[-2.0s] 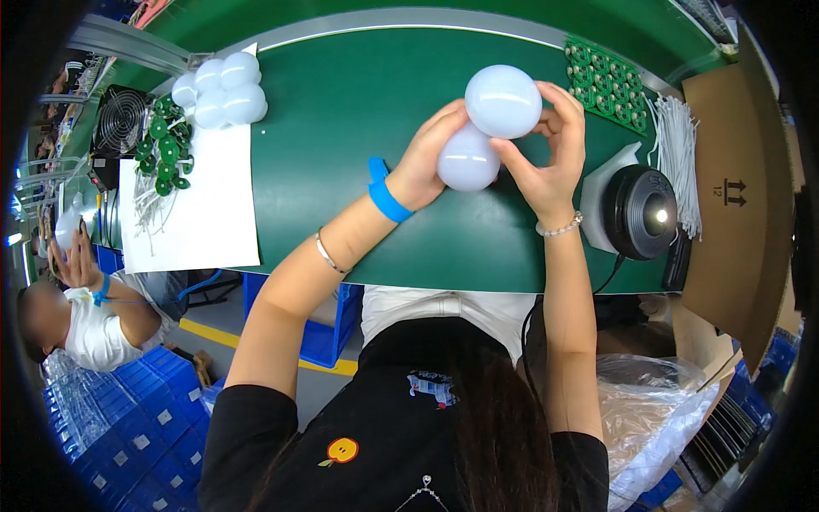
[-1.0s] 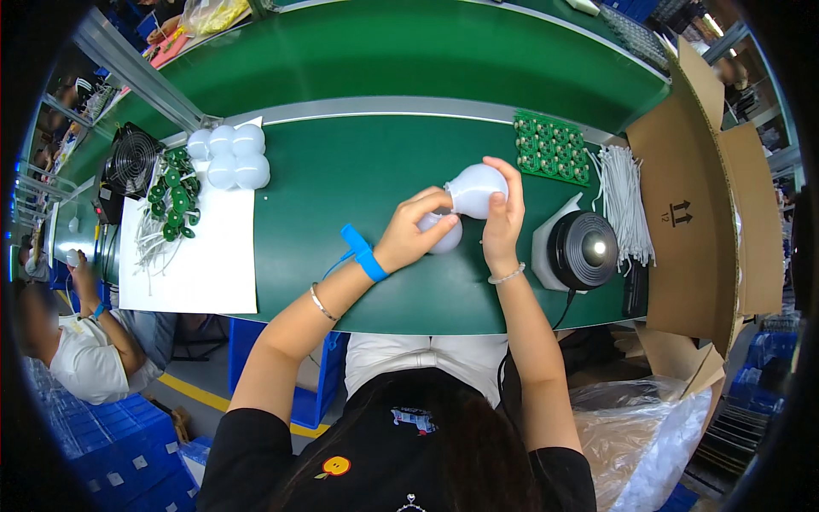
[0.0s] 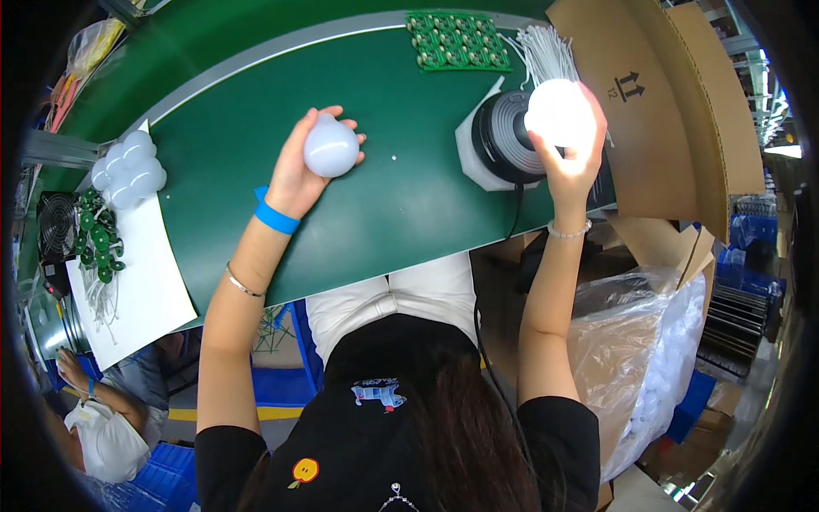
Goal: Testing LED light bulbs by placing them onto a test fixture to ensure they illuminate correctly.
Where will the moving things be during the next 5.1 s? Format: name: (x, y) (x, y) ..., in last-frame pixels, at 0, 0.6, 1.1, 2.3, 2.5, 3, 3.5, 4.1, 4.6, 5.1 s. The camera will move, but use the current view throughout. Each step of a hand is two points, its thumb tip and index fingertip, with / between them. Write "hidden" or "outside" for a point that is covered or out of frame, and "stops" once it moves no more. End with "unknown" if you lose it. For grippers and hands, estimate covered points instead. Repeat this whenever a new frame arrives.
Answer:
white plastic bulb shell: (559, 113) (558, 118) (560, 115) (562, 116) (567, 133) (558, 112) (562, 126) (566, 122) (561, 107) (556, 117)
right hand: (526, 132)/(576, 90) (535, 142)/(585, 100) (538, 137)/(589, 97) (567, 100)/(575, 82) (554, 151)/(582, 96) (528, 118)/(573, 79) (541, 146)/(589, 95) (542, 146)/(595, 97) (528, 127)/(591, 81) (536, 144)/(582, 103)

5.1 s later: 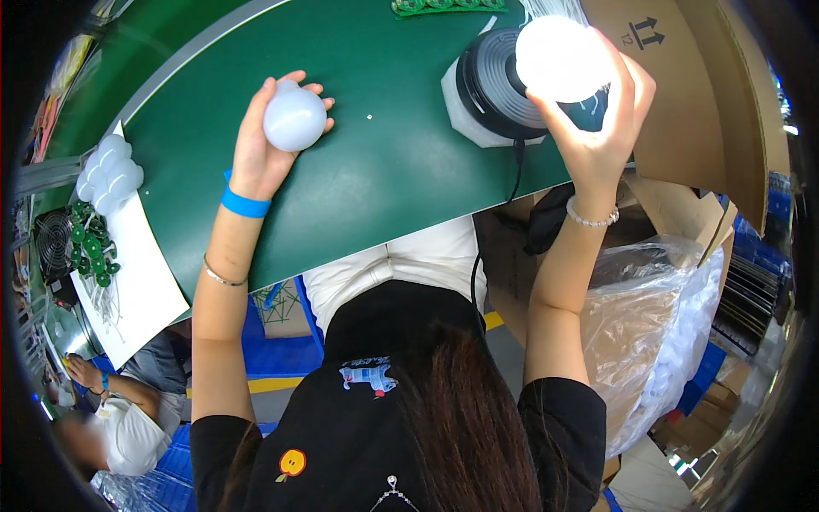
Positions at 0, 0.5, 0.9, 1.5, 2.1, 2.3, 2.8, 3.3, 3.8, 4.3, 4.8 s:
white plastic bulb shell: (561, 59) (571, 55) (554, 48) (573, 59) (555, 42) (570, 49) (560, 61) (579, 65) (549, 44) (572, 70) (436, 16)
white plastic bulb shell: (293, 118) (293, 117) (292, 117) (292, 118) (292, 119) (292, 119) (293, 117) (294, 119) (294, 119) (300, 120) (326, 109)
right hand: (537, 92)/(593, 42) (534, 79)/(611, 30) (533, 85)/(593, 35) (557, 90)/(606, 43) (512, 64)/(584, 14) (538, 73)/(592, 20) (518, 80)/(597, 35) (563, 94)/(607, 48) (524, 73)/(601, 33) (531, 80)/(617, 55) (405, 58)/outside

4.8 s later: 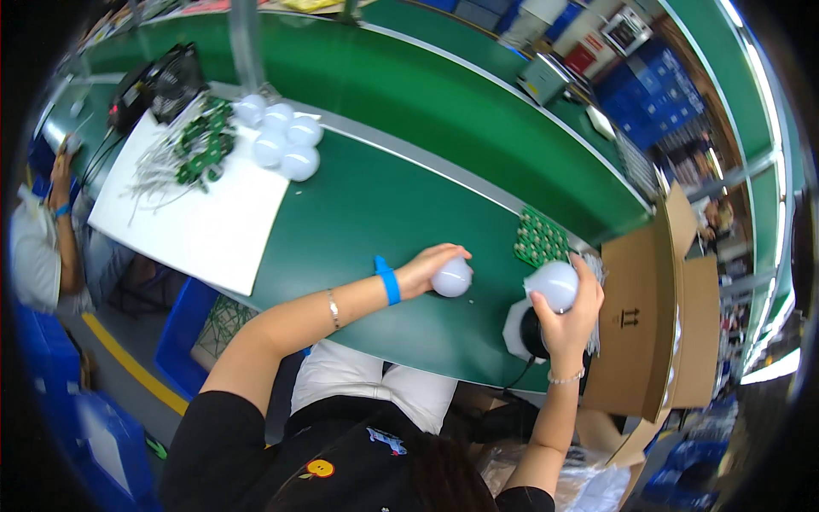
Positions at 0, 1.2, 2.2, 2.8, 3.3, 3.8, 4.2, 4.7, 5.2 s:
white plastic bulb shell: (553, 285) (236, 154) stops
white plastic bulb shell: (450, 275) (466, 255) (558, 356) (584, 326) (578, 328) (585, 325) (581, 329) (583, 322) (582, 333)
left hand: (460, 248)/(469, 255) (459, 223)/(473, 235) (465, 313)/(471, 324) (463, 294)/(469, 306) stops
right hand: (531, 295)/(575, 260) (240, 172)/(234, 140) (531, 348)/(590, 364) (558, 330)/(603, 318) (559, 338)/(604, 324) (564, 331)/(606, 315) (560, 337)/(601, 321) (560, 322)/(604, 313) (561, 339)/(604, 326)

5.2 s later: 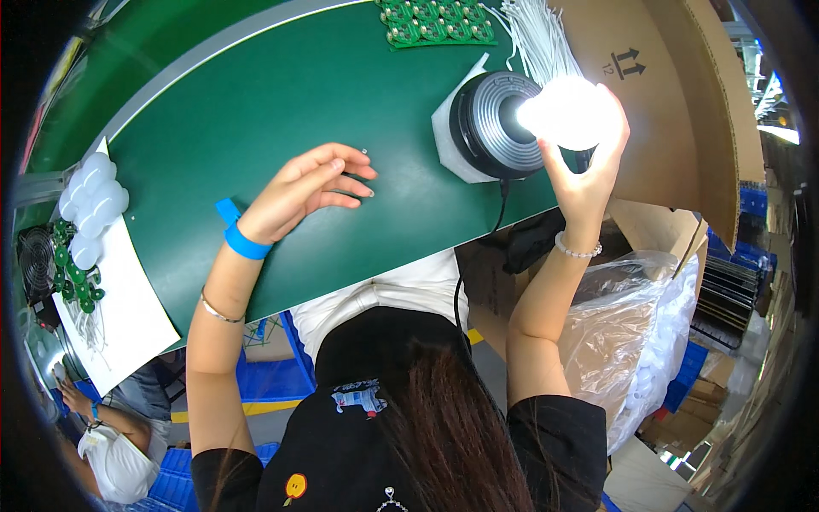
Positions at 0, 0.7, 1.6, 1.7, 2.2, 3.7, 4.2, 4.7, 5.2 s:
clear plastic liner bag: (631, 339) (631, 339) (631, 339) (631, 339) (631, 339) (601, 333) (628, 342) (611, 341) (618, 343)
right hand: (536, 134)/(599, 91) (527, 124)/(586, 75) unknown

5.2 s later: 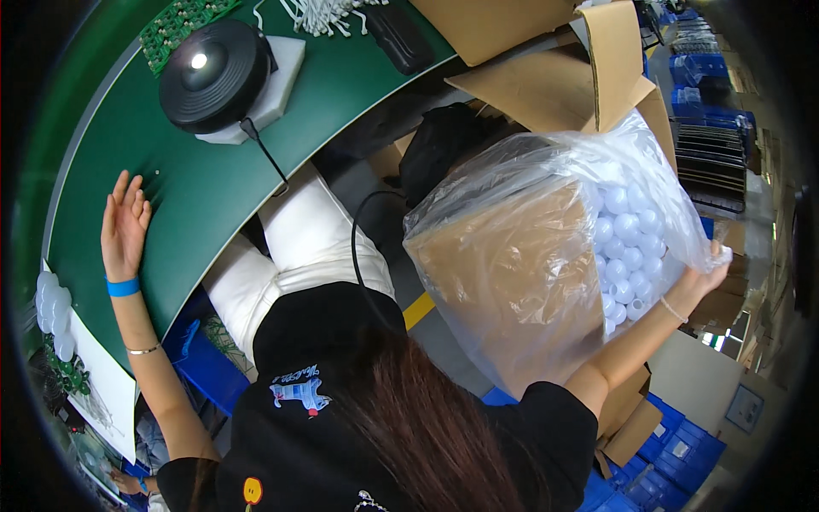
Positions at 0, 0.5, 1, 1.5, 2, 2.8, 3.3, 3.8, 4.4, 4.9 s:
clear plastic liner bag: (557, 250) (547, 256) (545, 264) stops
white plastic bulb shell: hidden hidden hidden hidden hidden hidden (653, 301) (507, 107) (121, 158) (100, 177)
white plastic bulb shell: hidden hidden hidden hidden hidden hidden (631, 287) (435, 201) (97, 178) (96, 187)
white plastic bulb shell: hidden hidden hidden hidden hidden hidden (621, 299) (576, 268) (127, 195) (126, 207)
left hand: (111, 199)/(128, 171) (103, 210)/(114, 181) (99, 213)/(111, 183) (99, 212)/(109, 183) (106, 210)/(116, 182) (142, 173)/(158, 160) (139, 172)/(160, 156) (139, 170)/(165, 152) (98, 172)/(85, 170) (93, 179)/(85, 177)
right hand: (722, 238)/(719, 245) (703, 225)/(702, 229) (621, 302)/(625, 307) (610, 292)/(608, 295) (586, 260)/(587, 258) (611, 268)/(612, 270) (672, 300)/(664, 288) (660, 306)/(638, 204) (113, 128)/(111, 135) (110, 200)/(89, 152)

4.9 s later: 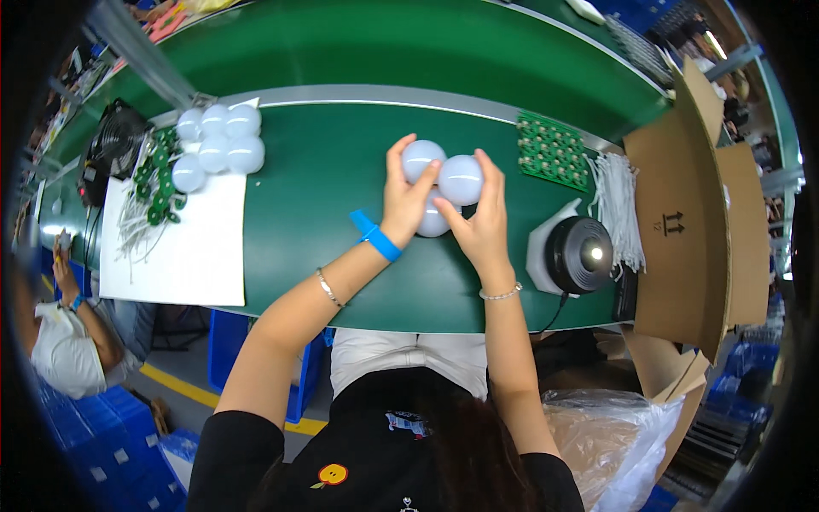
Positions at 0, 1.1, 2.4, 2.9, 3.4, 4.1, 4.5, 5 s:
white plastic bulb shell: (461, 179) (522, 266) (619, 244) (621, 249) (621, 243) (620, 243) (620, 244) (621, 255)
right hand: (440, 199)/(479, 156) (550, 301)/(530, 223) (594, 259)/(646, 231) (600, 263)/(647, 240) (601, 257)/(644, 232) (600, 254)/(646, 233) (596, 255)/(648, 232) (604, 266)/(647, 241)

